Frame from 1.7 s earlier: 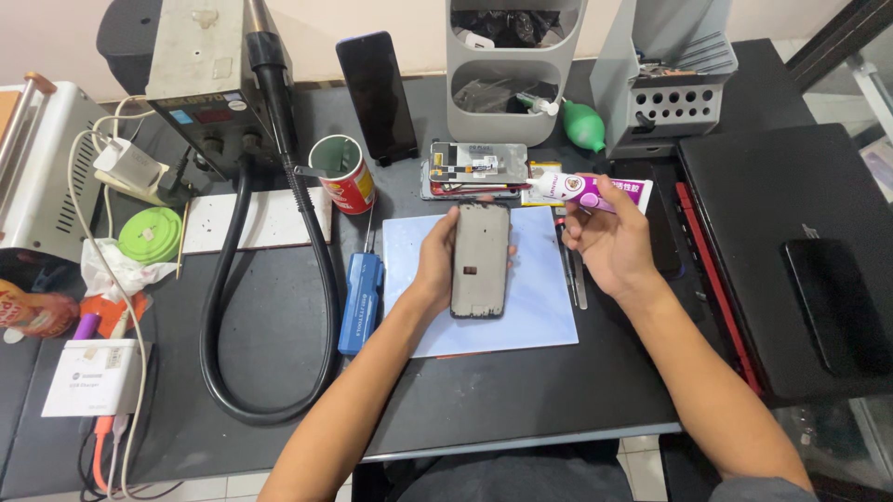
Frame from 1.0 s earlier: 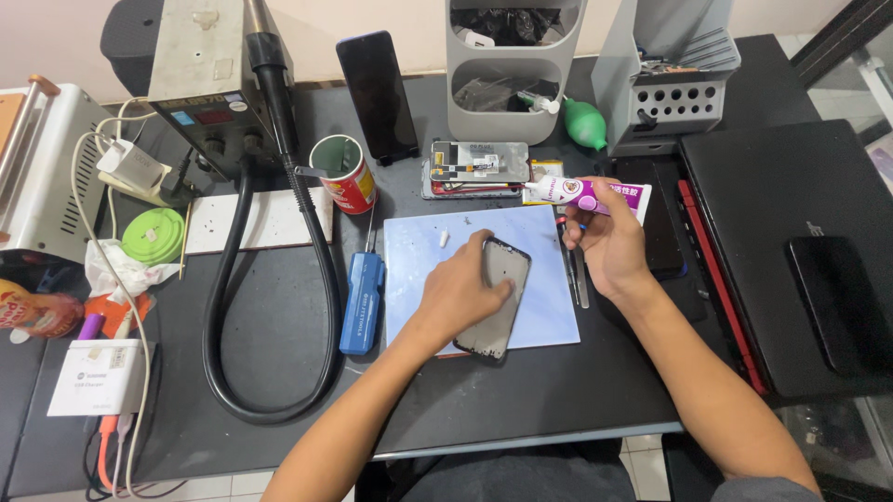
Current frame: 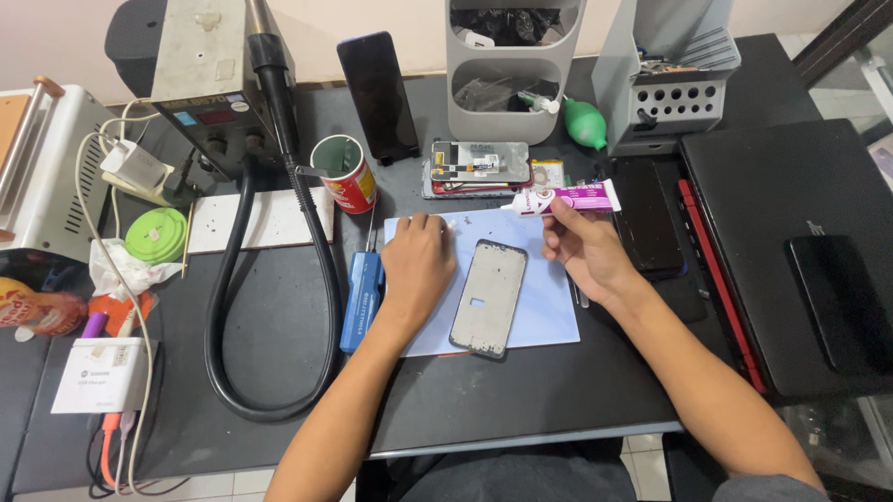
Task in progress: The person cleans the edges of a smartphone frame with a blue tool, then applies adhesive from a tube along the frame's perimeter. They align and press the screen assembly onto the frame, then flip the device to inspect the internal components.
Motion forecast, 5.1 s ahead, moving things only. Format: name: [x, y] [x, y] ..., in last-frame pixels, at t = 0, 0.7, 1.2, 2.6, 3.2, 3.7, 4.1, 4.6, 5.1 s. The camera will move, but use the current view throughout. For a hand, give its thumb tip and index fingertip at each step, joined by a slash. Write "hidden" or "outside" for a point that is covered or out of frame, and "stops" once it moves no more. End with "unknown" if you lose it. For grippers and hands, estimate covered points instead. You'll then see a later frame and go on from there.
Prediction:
small white tube cap: [473, 241] [503, 245] stops
left hand: [449, 231]/[439, 231] [502, 252]/[503, 234] stops
right hand: [559, 199]/[548, 210] [581, 189]/[530, 204] stops

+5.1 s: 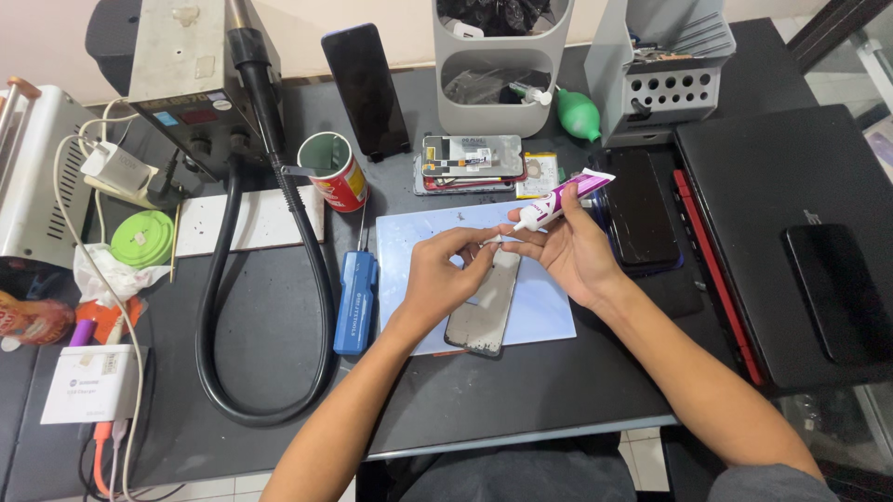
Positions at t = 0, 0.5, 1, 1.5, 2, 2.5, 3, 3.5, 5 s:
gray smartphone frame: [483, 298] [483, 298] [483, 298] [483, 298] [483, 298] [483, 298] [483, 298] [481, 296] [454, 234]
purple and white adhesive tube: [562, 199] [565, 196] [568, 197] [557, 203] [545, 213] [551, 209] [553, 207] [578, 196] [585, 212]
small white tube cap: [495, 240] [495, 238] [495, 236] [489, 232] [486, 237] [498, 247] [501, 249] hidden [600, 265]
left hand: [494, 249]/[495, 229] [492, 249]/[493, 230] [491, 246]/[493, 229] [493, 242]/[490, 216] [489, 238]/[486, 226] [498, 251]/[493, 239] [507, 254]/[498, 247] [500, 275]/[451, 267] [457, 224]/[449, 206]
right hand: [575, 179]/[519, 201] [577, 183]/[526, 200] [567, 194]/[530, 195] [554, 207]/[527, 199] [535, 216]/[516, 221] [531, 218]/[522, 217] [537, 213]/[527, 210] [554, 214]/[600, 157] [488, 160]/[513, 128]

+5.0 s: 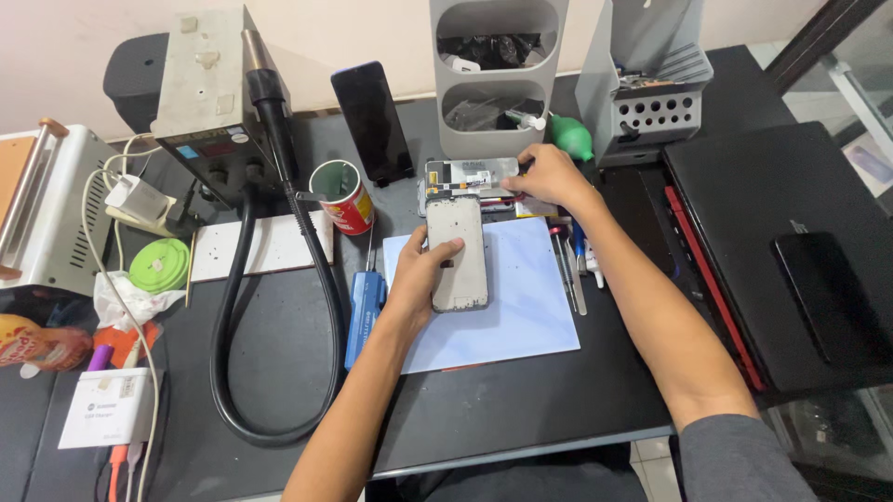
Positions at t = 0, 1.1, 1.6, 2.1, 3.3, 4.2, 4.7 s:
gray smartphone frame: [458, 254] [458, 257] [460, 259] [463, 261] [460, 252] [470, 243] [482, 248]
phone screen assembly: [473, 177] [538, 215] [542, 250] [534, 244] [530, 230] [506, 251] [505, 249]
left hand: [460, 244]/[452, 227] [456, 247]/[451, 229] [460, 248]/[452, 232] [462, 249]/[454, 231] [456, 240]/[453, 221] [450, 224]/[467, 207] [465, 230]/[474, 205]
right hand: [488, 183]/[511, 152] [558, 167]/[543, 164] [543, 213]/[513, 220] [545, 202]/[514, 200] [547, 208]/[527, 199] [502, 260]/[509, 221] [499, 259]/[509, 217]

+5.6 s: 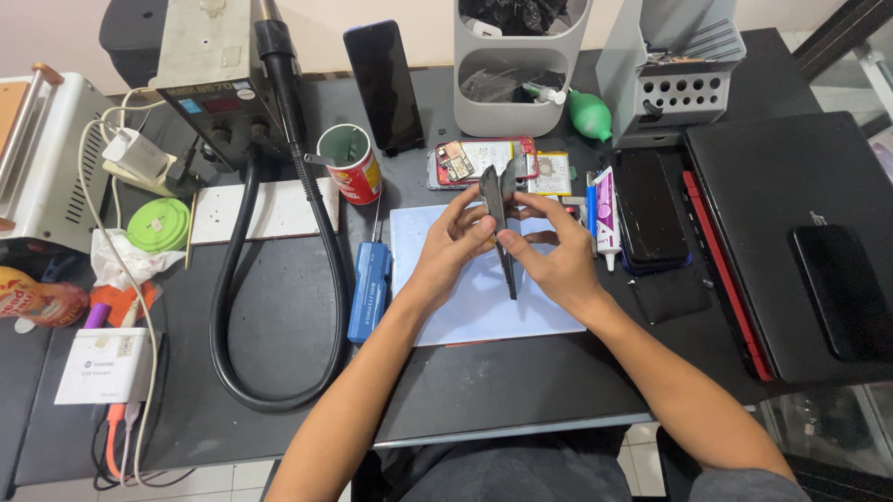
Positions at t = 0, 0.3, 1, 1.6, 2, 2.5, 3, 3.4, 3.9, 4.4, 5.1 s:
gray smartphone frame: [498, 231] [498, 232] [494, 228] [494, 227] [490, 226] [452, 213] [458, 223] [459, 224] [471, 229] [492, 242] [501, 250]
phone screen assembly: [509, 226] [508, 226] [501, 225] [497, 226] [493, 225] [452, 210] [460, 220] [461, 221] [471, 226] [492, 240] [501, 249]
left hand: [488, 221]/[484, 185] [490, 223]/[488, 185] [487, 222]/[481, 187] [488, 223]/[478, 187] [477, 217]/[470, 189] [410, 180]/[468, 185] [421, 190]/[473, 192] [424, 186]/[467, 184] [434, 192]/[480, 188] [462, 201]/[490, 182] [476, 210]/[509, 191]
right hand: [501, 236]/[516, 195] [498, 237]/[512, 195] [494, 245]/[507, 197] [493, 248]/[499, 201] [476, 279]/[493, 207] [476, 277]/[468, 232] [478, 281]/[474, 241] [472, 286]/[465, 254] [468, 301]/[461, 260] [493, 249]/[481, 218] [518, 218]/[511, 186]

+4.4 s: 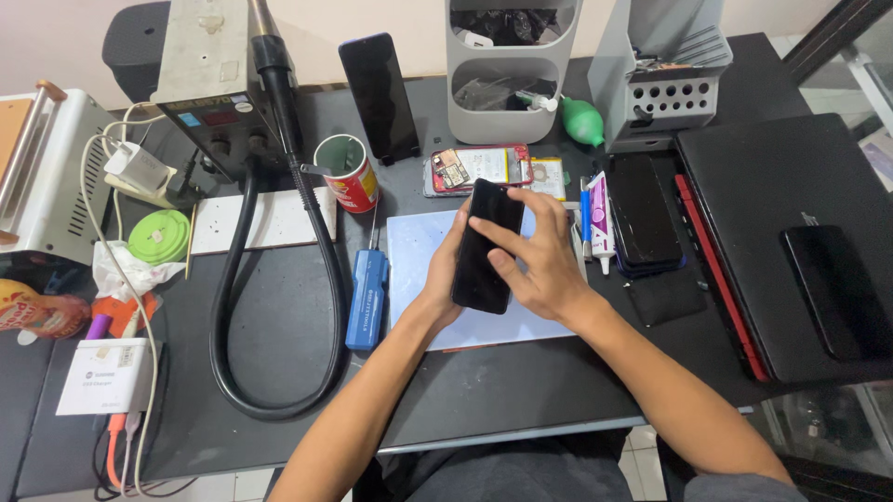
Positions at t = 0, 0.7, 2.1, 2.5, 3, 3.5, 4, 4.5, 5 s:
gray smartphone frame: [488, 248] [498, 256] [501, 250] [501, 251] [476, 229] [452, 217] [461, 213] [449, 215] [448, 218]
phone screen assembly: [488, 245] [498, 254] [501, 249] [501, 249] [476, 226] [452, 216] [461, 211] [449, 215] [448, 218]
left hand: [459, 208]/[486, 188] [472, 217]/[505, 197] [508, 259]/[501, 207] [508, 256]/[501, 207] [481, 227]/[463, 183] [459, 211]/[445, 180] [467, 209]/[448, 172] [426, 194]/[460, 193] [412, 201]/[463, 189]
right hand: [490, 255]/[478, 224] [514, 224]/[506, 192] [534, 213]/[520, 203] [533, 212]/[520, 204] [495, 243]/[492, 214] [483, 257]/[480, 221] [492, 254]/[495, 209] [478, 279]/[478, 235] [475, 275]/[471, 258]

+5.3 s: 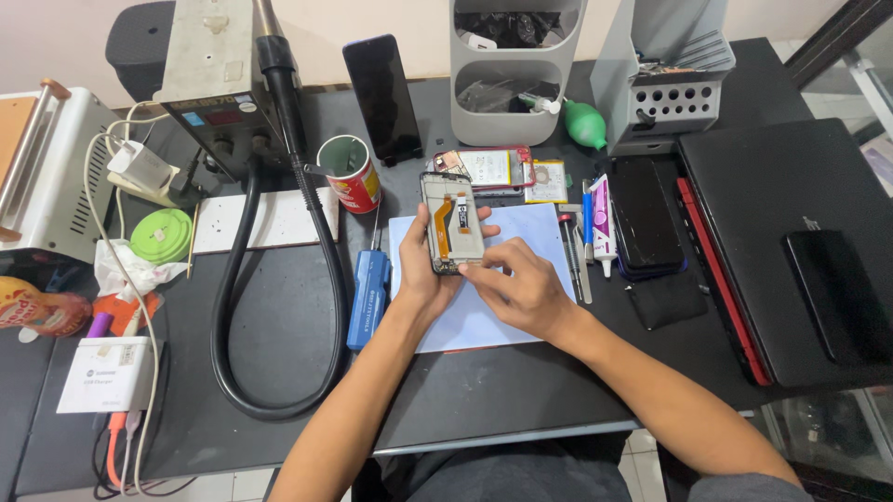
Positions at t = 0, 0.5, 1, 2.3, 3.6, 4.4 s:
gray smartphone frame: [452, 223] [451, 225] [451, 223] [474, 219] [448, 223] [477, 266]
phone screen assembly: [452, 223] [451, 225] [451, 223] [474, 219] [448, 223] [477, 266]
left hand: [419, 205]/[468, 195] [419, 206]/[466, 195] [421, 205]/[467, 194] [475, 226]/[479, 212] [451, 219]/[450, 206] [482, 259]/[480, 238]
right hand: [479, 281]/[463, 267] [478, 280]/[470, 268] [481, 280]/[473, 271] [508, 239]/[513, 218] [570, 182]/[558, 178] [440, 179]/[434, 140]

